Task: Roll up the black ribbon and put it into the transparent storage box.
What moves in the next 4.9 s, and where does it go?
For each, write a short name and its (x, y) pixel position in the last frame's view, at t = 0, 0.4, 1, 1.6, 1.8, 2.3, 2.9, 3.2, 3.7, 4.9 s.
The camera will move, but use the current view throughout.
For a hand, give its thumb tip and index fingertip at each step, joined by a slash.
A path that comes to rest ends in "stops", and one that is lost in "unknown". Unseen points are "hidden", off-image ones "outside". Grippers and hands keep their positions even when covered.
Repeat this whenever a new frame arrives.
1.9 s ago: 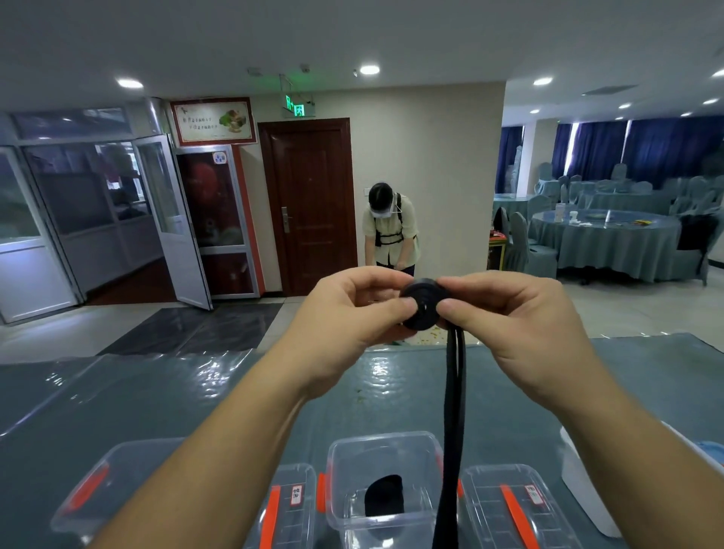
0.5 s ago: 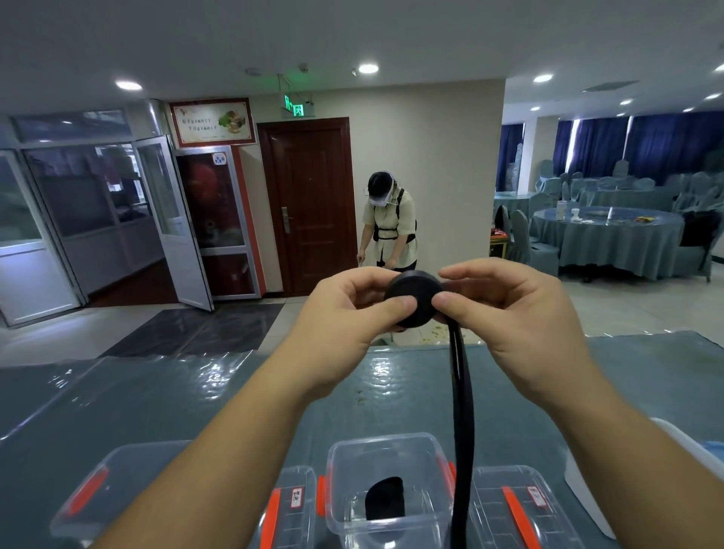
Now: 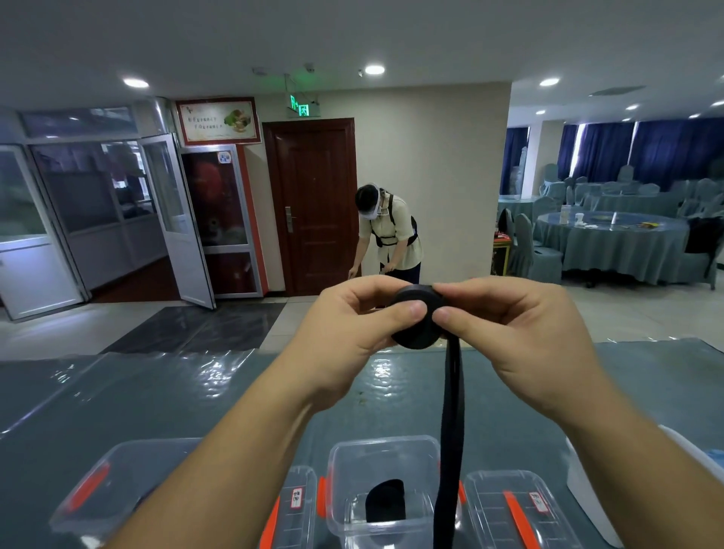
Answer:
black ribbon: (417, 316) (422, 321) (423, 310) (416, 327) (413, 310) (428, 312) (431, 307) (434, 314) (440, 326) (432, 325)
left hand: (420, 312)/(427, 299) (410, 319)/(418, 303) (414, 311)/(420, 293) (411, 336)/(415, 308) (410, 319)/(411, 298) (426, 322)/(425, 294) (435, 312)/(427, 291) (432, 319)/(429, 296) (438, 329)/(435, 308) (430, 329)/(428, 306)
right hand: (441, 318)/(435, 287) (445, 325)/(437, 290) (450, 317)/(450, 284) (442, 325)/(436, 294) (445, 315)/(447, 286) (454, 313)/(456, 284) (466, 306)/(467, 286) (464, 311)/(466, 285) (469, 320)/(468, 293) (470, 331)/(471, 302)

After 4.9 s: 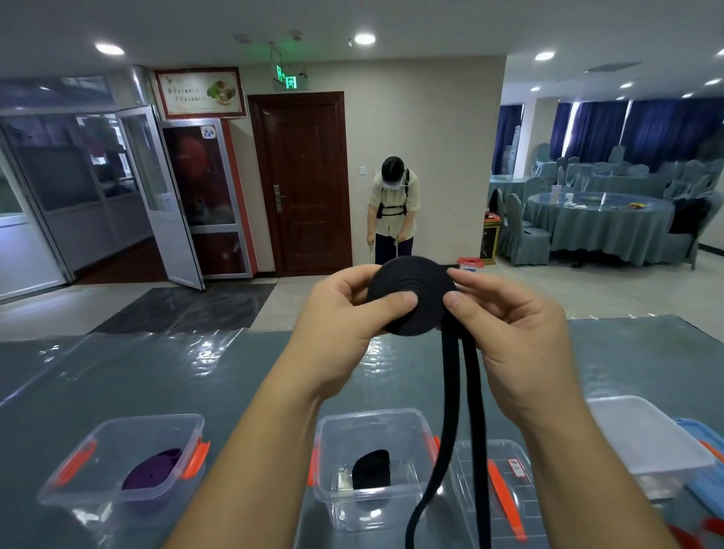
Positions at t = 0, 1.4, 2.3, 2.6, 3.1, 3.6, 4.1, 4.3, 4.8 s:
black ribbon: (411, 295) (404, 306) (407, 308) (404, 298) (402, 322) (397, 297) (404, 317) (407, 307) (407, 314)
left hand: (408, 300)/(408, 277) (404, 309)/(400, 283) (407, 316)/(403, 285) (402, 307)/(396, 280) (409, 324)/(404, 288) (397, 297)/(390, 275) (409, 318)/(400, 288) (407, 312)/(402, 283) (409, 317)/(406, 285)
right hand: (448, 301)/(449, 272) (440, 298)/(440, 273) (447, 300)/(445, 273) (450, 296)/(446, 271) (434, 303)/(434, 277) (443, 297)/(441, 267) (448, 300)/(444, 278) (454, 292)/(454, 272) (456, 295)/(451, 274)

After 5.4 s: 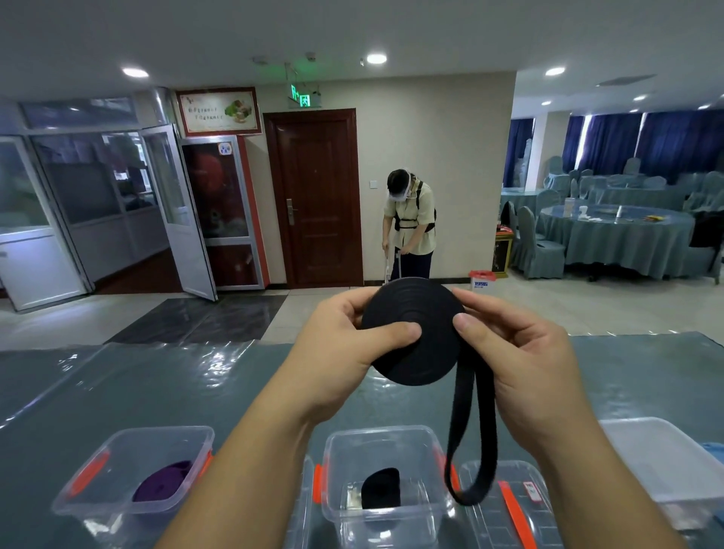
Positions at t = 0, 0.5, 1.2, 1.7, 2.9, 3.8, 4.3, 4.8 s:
black ribbon: (413, 331) (415, 346) (407, 346) (405, 355) (372, 330) (390, 335) (400, 341) (412, 357)
left hand: (413, 332)/(412, 299) (415, 348)/(414, 307) (412, 343)/(408, 296) (411, 345)/(422, 297) (376, 316)/(374, 275) (387, 330)/(390, 306) (398, 339)/(398, 313) (405, 352)/(405, 320)
right hand: (464, 323)/(454, 292) (454, 328)/(453, 300) (451, 323)/(448, 295) (447, 324)/(440, 299) (494, 341)/(471, 337) (432, 313)/(428, 288) (442, 316)/(443, 292) (459, 317)/(447, 304)

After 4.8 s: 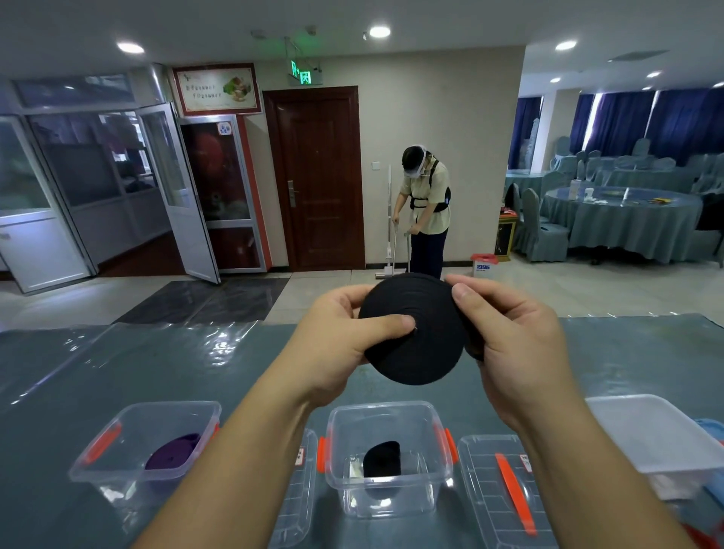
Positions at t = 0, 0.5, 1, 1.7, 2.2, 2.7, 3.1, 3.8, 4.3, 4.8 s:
black ribbon: (413, 328) (418, 328) (438, 334) (451, 416) (409, 433) (392, 457) (388, 471) (386, 470) (386, 456) (390, 456)
left hand: (407, 323)/(407, 293) (412, 327)/(410, 301) (433, 331)/(429, 312) (442, 419)/(447, 406) (398, 440)/(397, 426) (370, 450)/(372, 438) (369, 462)/(369, 458) (363, 460)/(362, 454) (373, 465)/(376, 463) (455, 470)/(455, 456)
right hand: (460, 289)/(448, 277) (473, 310)/(473, 298) (502, 331)/(499, 317) (492, 419)/(487, 394) (432, 429)/(428, 411) (410, 446)/(406, 435) (406, 458)/(404, 448) (404, 457)/(403, 450) (401, 455)/(397, 455) (479, 473)/(473, 464)

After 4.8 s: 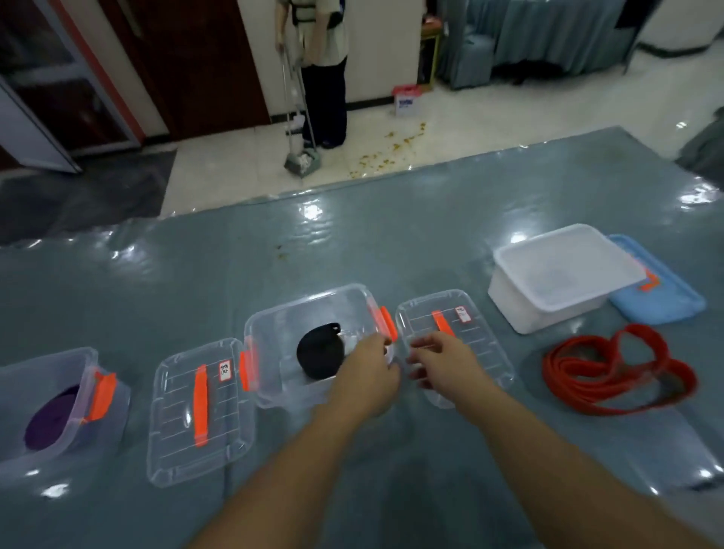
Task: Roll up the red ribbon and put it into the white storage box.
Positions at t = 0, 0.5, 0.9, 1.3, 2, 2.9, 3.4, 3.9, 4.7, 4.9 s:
red ribbon: (614, 371) (614, 371) (614, 371) (596, 365) (570, 377) (642, 278) (705, 244) outside outside outside
left hand: (393, 362)/(391, 344) (625, 482)/(612, 458) (700, 470)/(680, 438) (666, 386)/(653, 374) (627, 384)/(616, 373) outside/(723, 245) outside outside outside outside
right hand: (419, 357)/(411, 350) (722, 515)/(721, 507) outside outside (685, 359)/(662, 345) outside/(722, 194) outside outside outside outside

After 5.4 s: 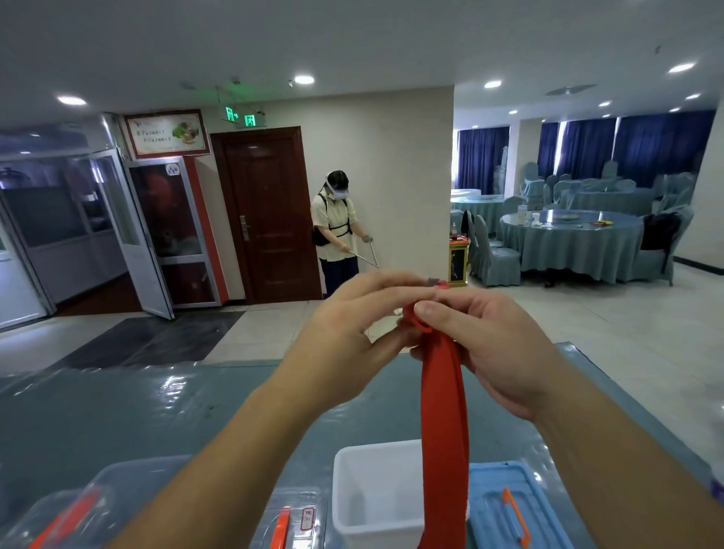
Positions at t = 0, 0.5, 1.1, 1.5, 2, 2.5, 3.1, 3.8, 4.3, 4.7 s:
red ribbon: (430, 334) (415, 305) (414, 309) (411, 314) (411, 305) (410, 301) (412, 302) (405, 290) (404, 281) (401, 299)
left hand: (413, 323)/(428, 287) (411, 302)/(391, 294) (413, 317)/(414, 280) (405, 328)/(414, 279) (409, 316)/(403, 280) (420, 318)/(408, 285) (417, 322)/(417, 286) (394, 297)/(397, 265) (395, 298)/(394, 268) (394, 307)/(398, 276)
right hand: (424, 304)/(401, 307) (430, 307)/(420, 287) (426, 300)/(426, 287) (416, 318)/(413, 287) (423, 310)/(418, 280) (419, 301)/(417, 269) (420, 311)/(415, 278) (425, 305)/(424, 266) (419, 296)/(417, 252) (415, 311)/(414, 272)

